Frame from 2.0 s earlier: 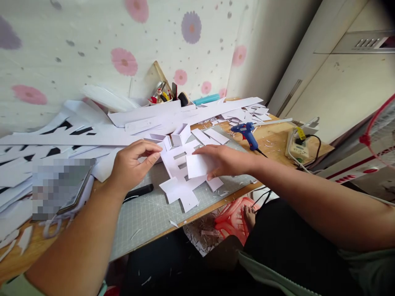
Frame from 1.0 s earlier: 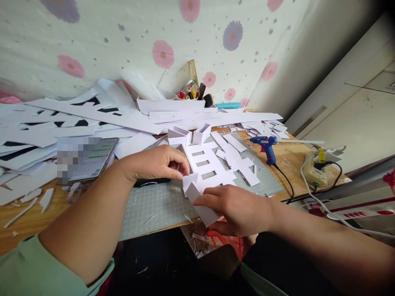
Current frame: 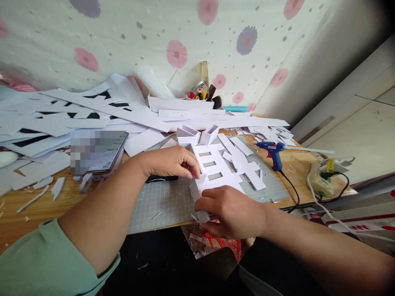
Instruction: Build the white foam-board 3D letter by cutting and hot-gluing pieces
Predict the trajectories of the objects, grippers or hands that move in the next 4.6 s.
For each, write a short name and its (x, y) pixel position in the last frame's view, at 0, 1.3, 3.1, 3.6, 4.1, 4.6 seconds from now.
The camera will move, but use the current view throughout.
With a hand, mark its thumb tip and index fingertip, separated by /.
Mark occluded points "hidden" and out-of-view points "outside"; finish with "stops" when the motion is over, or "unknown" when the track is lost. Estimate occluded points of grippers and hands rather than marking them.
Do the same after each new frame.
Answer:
black utility knife: (162, 178) (164, 180) (262, 172) (231, 181) (219, 168) (210, 172)
right hand: (204, 226)/(201, 217) (174, 224)/(177, 219) (254, 166)/(265, 170) (230, 181)/(240, 178) (233, 182)/(230, 178) (225, 188)/(220, 182)

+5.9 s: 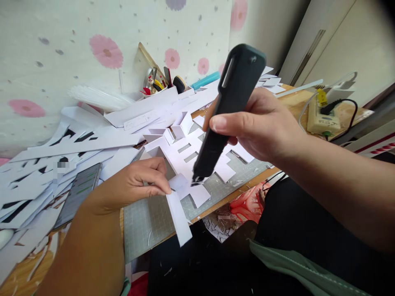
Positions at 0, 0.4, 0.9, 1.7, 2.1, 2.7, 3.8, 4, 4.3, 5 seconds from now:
small white foam-board piece: (178, 218) (171, 203) (181, 170) (162, 152) (161, 153) (159, 154) (151, 154) (150, 154) (146, 153) (160, 157)
black utility knife: (225, 115) (216, 163) (196, 140) hidden (188, 213) (181, 208) (183, 227) (185, 232) (189, 234) (188, 177)
left hand: (167, 188)/(171, 195) (146, 178)/(148, 174) (154, 160)/(159, 159) (143, 149)/(144, 165) (140, 152)/(139, 172) (137, 153)/(137, 173) (129, 154)/(131, 174) (126, 153)/(132, 173) (117, 151)/(124, 168) (145, 152)/(154, 160)
right hand: (207, 125)/(217, 134) (193, 167)/(200, 168) (194, 167)/(193, 159) (190, 195)/(192, 176) (177, 193)/(164, 182) (173, 193)/(160, 182) (176, 208)/(160, 196) (179, 211)/(165, 202) (178, 220)/(166, 211) (182, 160)/(163, 133)

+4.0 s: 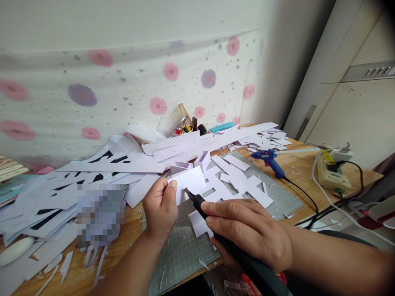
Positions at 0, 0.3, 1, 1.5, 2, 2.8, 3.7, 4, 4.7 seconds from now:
small white foam-board piece: (187, 184) (184, 183) (197, 189) (187, 190) (170, 174) (175, 174) (162, 171) (178, 182) (200, 222)
black utility knife: (235, 247) (235, 251) (223, 208) (214, 207) (213, 165) (232, 153) (177, 254) (172, 252) (172, 252)
white foam-board offcut: hidden hidden (207, 188) (202, 189) (202, 159) hidden hidden hidden hidden
left hand: (172, 181)/(171, 198) (165, 178)/(166, 193) (189, 182)/(190, 190) (186, 180)/(188, 184) (168, 167)/(166, 176) (179, 174)/(178, 171) (164, 168)/(157, 170) (180, 184)/(174, 174) (197, 220)/(198, 224)
right hand: (217, 237)/(209, 226) (217, 245)/(207, 235) (213, 194)/(203, 171) (207, 195)/(197, 172) (211, 170)/(199, 157) (213, 168)/(217, 155) (174, 257)/(171, 254) (218, 199)/(214, 201) (265, 167)/(274, 163)

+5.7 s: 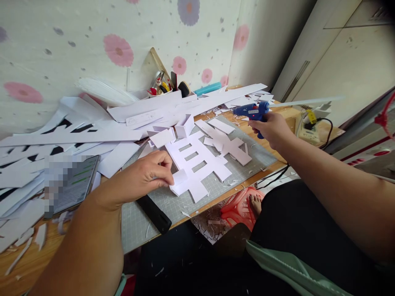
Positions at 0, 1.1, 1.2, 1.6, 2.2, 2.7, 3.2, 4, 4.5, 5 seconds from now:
small white foam-board piece: (175, 186) (155, 157) (154, 150) (145, 145) (138, 145) (180, 168) (174, 176) (168, 171) (169, 167) (170, 174)
black utility knife: (153, 212) (153, 212) (153, 212) (134, 200) (214, 152) (194, 151) (189, 160) (199, 165) (197, 154) (187, 160)
left hand: (170, 181)/(172, 188) (148, 149)/(142, 140) (147, 144)/(143, 135) (141, 143)/(137, 137) (126, 135)/(131, 141) (175, 158)/(175, 161) (166, 158)/(168, 165) (162, 160)/(166, 165) (160, 155)/(161, 160) (162, 157)/(165, 164)
right hand: (248, 123)/(251, 125) (250, 133)/(252, 136) (228, 156)/(225, 155) (137, 232)/(137, 213) (211, 164)/(194, 153) (196, 159)/(198, 153) (198, 156)/(198, 157) (209, 159)/(206, 162) (204, 156)/(204, 155) (195, 156)/(195, 156)

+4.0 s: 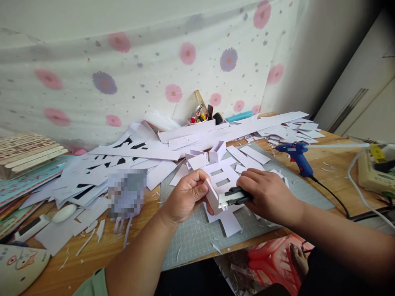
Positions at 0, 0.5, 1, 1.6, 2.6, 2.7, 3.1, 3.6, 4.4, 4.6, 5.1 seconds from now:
small white foam-board piece: (212, 197) (212, 193) (214, 200) (212, 195) (215, 196) (215, 198) (214, 203) (206, 192) (210, 200) (214, 204) (214, 206)
black utility knife: (238, 196) (235, 183) (225, 187) (233, 196) (235, 180) (232, 180) (228, 183) (233, 203) (228, 190) (228, 187) (231, 193)
left hand: (209, 186)/(209, 190) (207, 181)/(204, 185) (209, 184)/(209, 190) (211, 185)/(210, 189) (211, 185)/(210, 186) (212, 186)/(211, 188) (209, 189)/(210, 192) (203, 181)/(203, 182) (208, 185)/(207, 188) (211, 190)/(210, 192) (212, 190)/(209, 193)
right hand: (247, 190)/(243, 193) (241, 186)/(242, 185) (231, 184)/(231, 184) (240, 191)/(240, 192) (228, 192)/(234, 179) (225, 191)/(232, 179) (224, 195)/(232, 183) (229, 215)/(236, 198) (223, 202)/(234, 189) (223, 197)/(235, 186) (225, 205)/(236, 193)

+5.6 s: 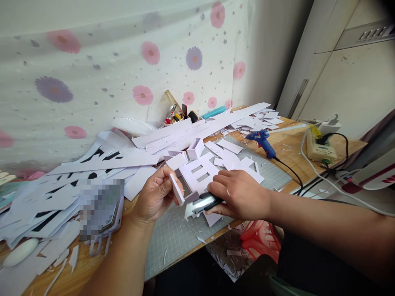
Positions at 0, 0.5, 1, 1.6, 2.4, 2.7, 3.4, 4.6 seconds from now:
small white foam-board piece: (177, 189) (186, 202) (186, 197) (177, 187) (187, 199) (185, 199) (186, 200) (177, 187)
black utility knife: (207, 203) (201, 188) (206, 193) (210, 207) (203, 185) (203, 186) (202, 187) (208, 203)
left hand: (175, 182)/(175, 184) (182, 187)/(182, 190) (182, 185)/(183, 189) (173, 178)/(173, 180) (182, 183)/(180, 186) (181, 184)/(180, 186) (182, 185)/(182, 188) (172, 179)/(172, 180)
right hand: (206, 213)/(216, 197) (198, 201)/(210, 186) (203, 206)/(215, 191) (209, 223)/(216, 204) (197, 199)/(210, 188) (198, 200)/(210, 187) (198, 202)/(211, 187) (205, 218)/(214, 200)

